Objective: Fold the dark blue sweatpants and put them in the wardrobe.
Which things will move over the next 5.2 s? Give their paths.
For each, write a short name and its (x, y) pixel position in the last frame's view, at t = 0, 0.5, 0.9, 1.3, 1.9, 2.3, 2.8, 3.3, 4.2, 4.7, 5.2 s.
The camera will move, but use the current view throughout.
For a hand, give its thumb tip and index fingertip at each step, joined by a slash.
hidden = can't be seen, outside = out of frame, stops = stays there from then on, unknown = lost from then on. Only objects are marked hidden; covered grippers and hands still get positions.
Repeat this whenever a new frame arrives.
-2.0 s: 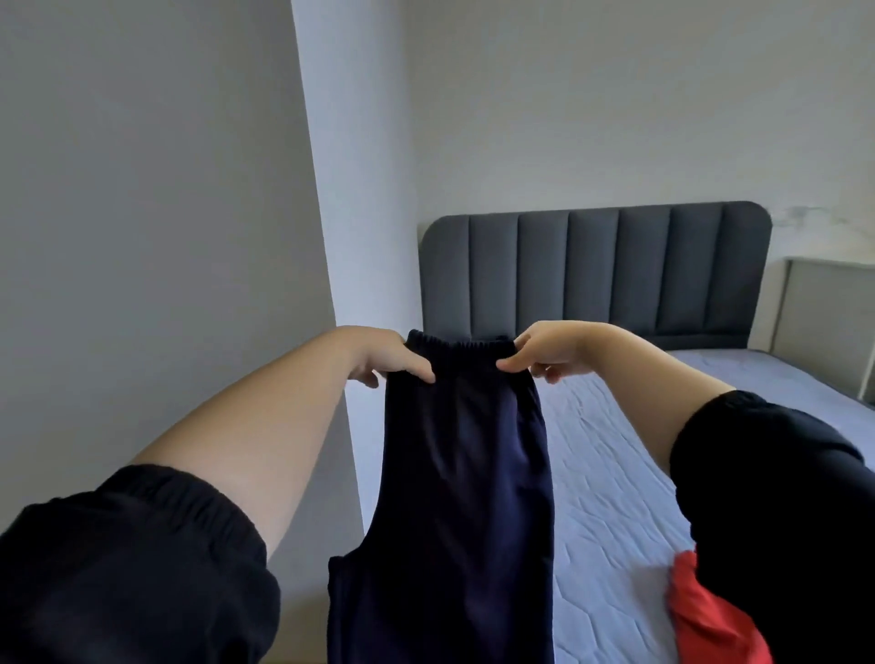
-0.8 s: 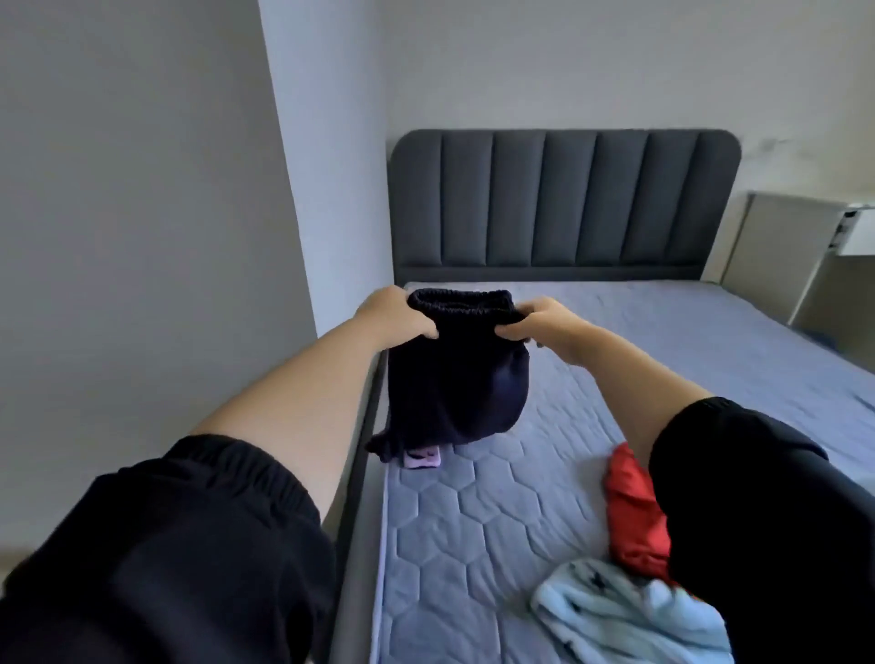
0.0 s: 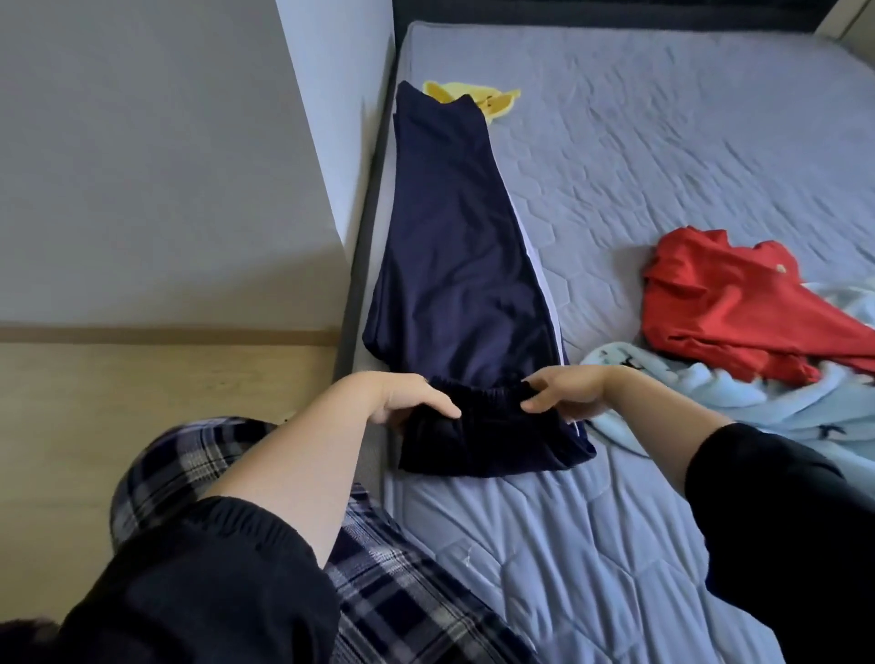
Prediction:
dark blue sweatpants: (458, 294) (456, 238) (451, 252) (447, 239) (448, 241) (455, 247) (460, 316) (459, 271) (458, 269) (455, 273) (459, 320)
left hand: (466, 427)/(459, 423) (444, 266)/(439, 232) (446, 327)/(438, 295) (452, 307)/(451, 276) (456, 322)/(450, 301) (435, 374)/(458, 324) (423, 381)/(453, 382) (389, 268)/(403, 233) (419, 344)/(436, 293) (410, 267)/(404, 239) (354, 237)/(372, 245)
right hand: (518, 419)/(503, 418) (510, 244)/(517, 232) (489, 300)/(511, 289) (508, 279)/(523, 250) (475, 331)/(482, 287) (519, 382)/(491, 334) (545, 373)/(525, 378) (518, 249)/(509, 242) (510, 373)/(485, 313) (517, 312)/(511, 304) (511, 285)/(495, 286)

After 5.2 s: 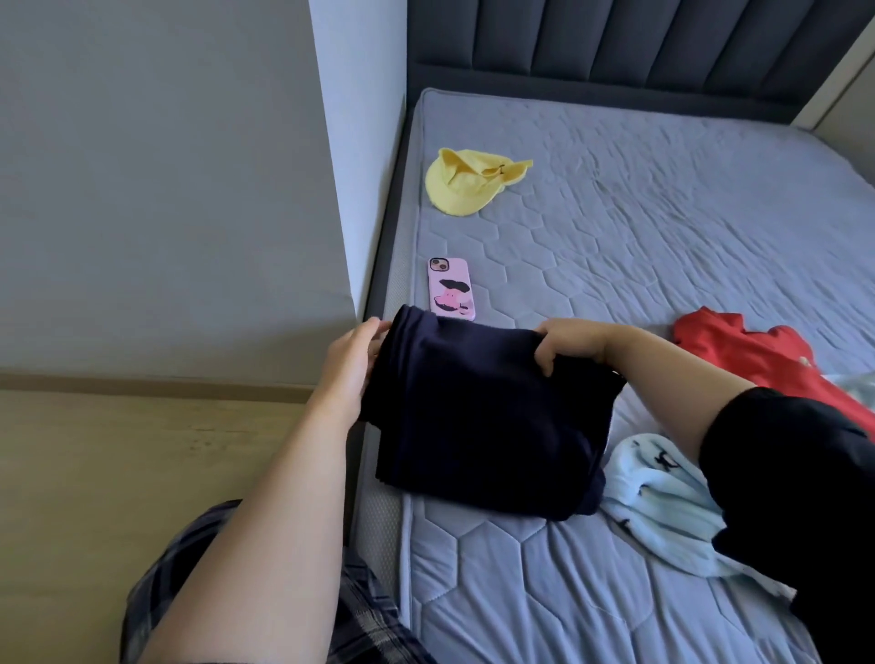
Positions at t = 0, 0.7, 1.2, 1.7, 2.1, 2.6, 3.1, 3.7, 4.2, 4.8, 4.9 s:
dark blue sweatpants: (489, 413) (478, 406) (482, 410) (483, 414) (477, 417) (489, 305) (445, 409) (448, 418) (423, 379) outside outside
left hand: (380, 318)/(397, 324) (417, 377)/(385, 346) (403, 391)/(410, 397) (455, 390)/(449, 350) (459, 418)/(458, 389) (461, 329)/(470, 317) (386, 371)/(381, 386) (394, 395)/(364, 407) (374, 358)/(381, 364) outside outside
right hand: (547, 379)/(529, 379) (499, 362)/(528, 331) (541, 386)/(547, 400) (532, 386)/(533, 407) (524, 404)/(514, 411) (530, 306)/(517, 288) (432, 457)/(437, 441) (482, 396)/(516, 384) (466, 351)/(465, 366) outside outside

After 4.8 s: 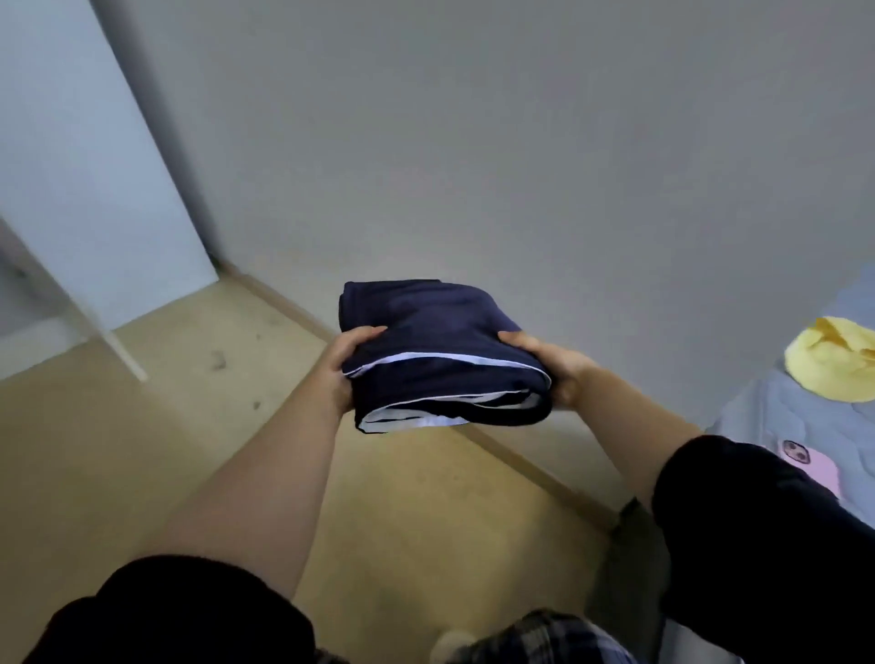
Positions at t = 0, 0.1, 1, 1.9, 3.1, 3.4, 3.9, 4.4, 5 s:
dark blue sweatpants: (440, 353) (377, 304) hidden hidden hidden hidden hidden hidden hidden
left hand: (388, 334)/(399, 336) (328, 297)/(343, 296) unknown
right hand: (493, 336)/(484, 354) (433, 305)/(429, 316) unknown

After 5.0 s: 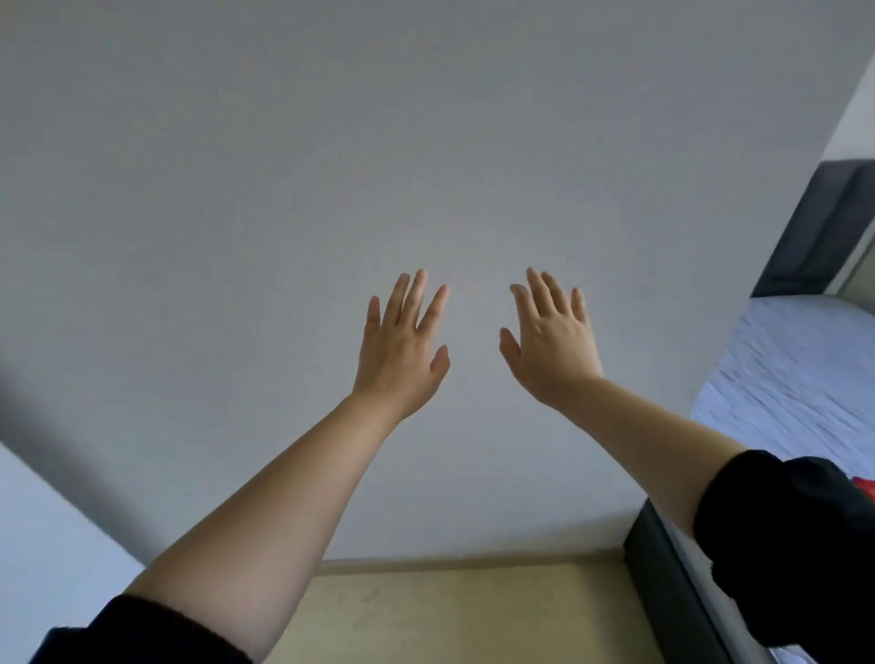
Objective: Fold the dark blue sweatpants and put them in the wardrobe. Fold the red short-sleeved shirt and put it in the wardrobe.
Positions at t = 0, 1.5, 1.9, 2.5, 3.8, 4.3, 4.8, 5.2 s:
red short-sleeved polo shirt: (864, 487) (864, 487) (864, 487) (864, 487) (799, 590) (792, 599) (786, 591) (826, 588)
left hand: (442, 340)/(438, 280) (677, 453)/(670, 421) (744, 529)/(733, 495) (852, 615)/(834, 575) (739, 575)/(720, 576) (778, 611)/(739, 585) (749, 612)/(739, 608) (825, 640)/(833, 632)
right hand: (503, 326)/(517, 283) (702, 445)/(700, 412) (767, 510)/(764, 478) outside (810, 601)/(796, 577) (804, 574)/(780, 559) (813, 587)/(813, 585) (818, 541)/(800, 516)

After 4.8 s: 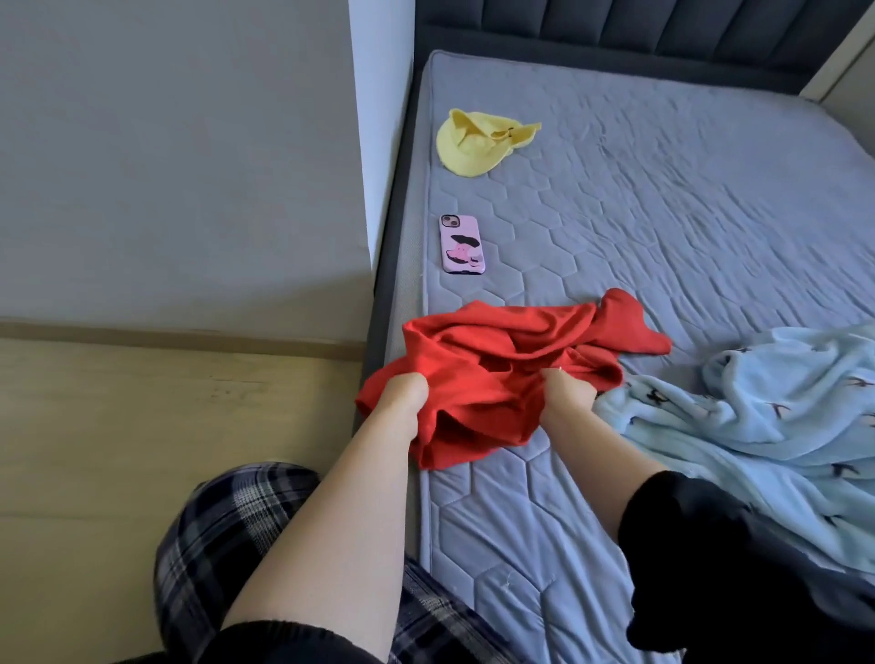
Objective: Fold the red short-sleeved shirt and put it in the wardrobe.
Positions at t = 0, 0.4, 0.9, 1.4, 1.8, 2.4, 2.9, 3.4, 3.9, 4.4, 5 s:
red short-sleeved polo shirt: (495, 372) (500, 341) (448, 347) (459, 369) (444, 366) (447, 368) (436, 334) (399, 174) (470, 70) (512, 269) (494, 346)
left hand: (419, 390)/(421, 391) (484, 423)/(497, 412) (368, 347)/(324, 299) (386, 324)/(364, 298) (309, 315)/(309, 296) (346, 326)/(352, 303) (352, 271)/(342, 274) unknown
right hand: (537, 370)/(545, 371) (508, 249)/(495, 204) (465, 278)/(414, 245) (468, 308)/(412, 289) (516, 289)/(511, 293) (491, 311)/(491, 305) (489, 229)/(504, 234) outside unknown

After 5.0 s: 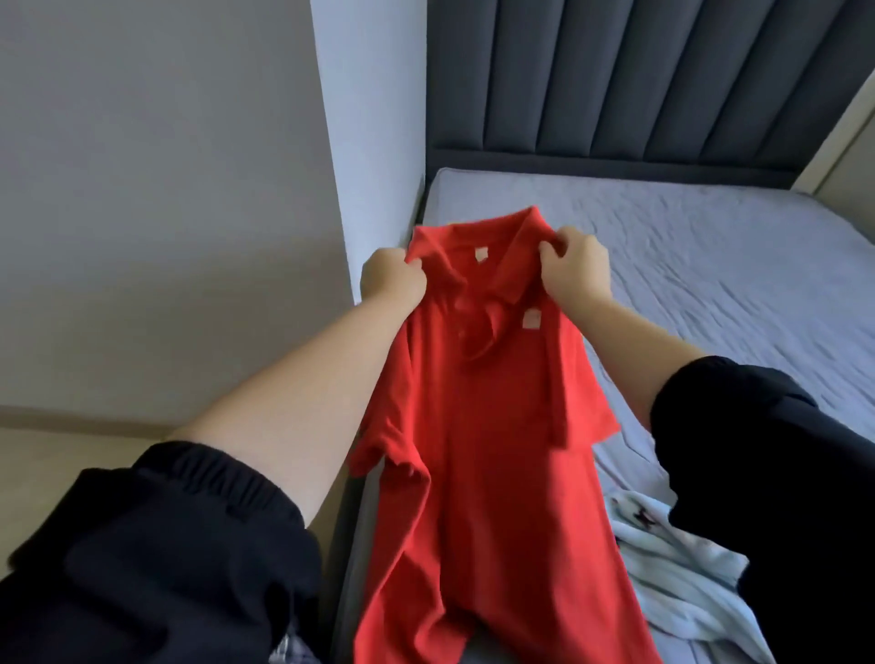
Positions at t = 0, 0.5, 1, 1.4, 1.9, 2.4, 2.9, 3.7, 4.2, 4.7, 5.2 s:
red short-sleeved polo shirt: (489, 445) (475, 460) (472, 452) (467, 452) (458, 431) (463, 428) (461, 464) (471, 478) (469, 468) (474, 470) (484, 473)
left hand: (411, 260)/(416, 276) (419, 486)/(386, 444) (336, 494)/(330, 506) (433, 575)/(424, 544) (388, 490)/(391, 481) (344, 516)/(359, 499) (443, 599)/(441, 582) (484, 647)/(473, 652) (449, 567)/(457, 518) (458, 501)/(459, 463) (476, 469)/(470, 431)
right hand: (545, 245)/(547, 252) (481, 468)/(496, 432) (481, 505)/(491, 468) (459, 559)/(476, 517) (531, 478)/(528, 472) (465, 530)/(480, 511) (513, 596)/(495, 587) (606, 601)/(601, 595) (523, 546)/(519, 507) (540, 459)/(552, 438) (610, 366)/(614, 368)

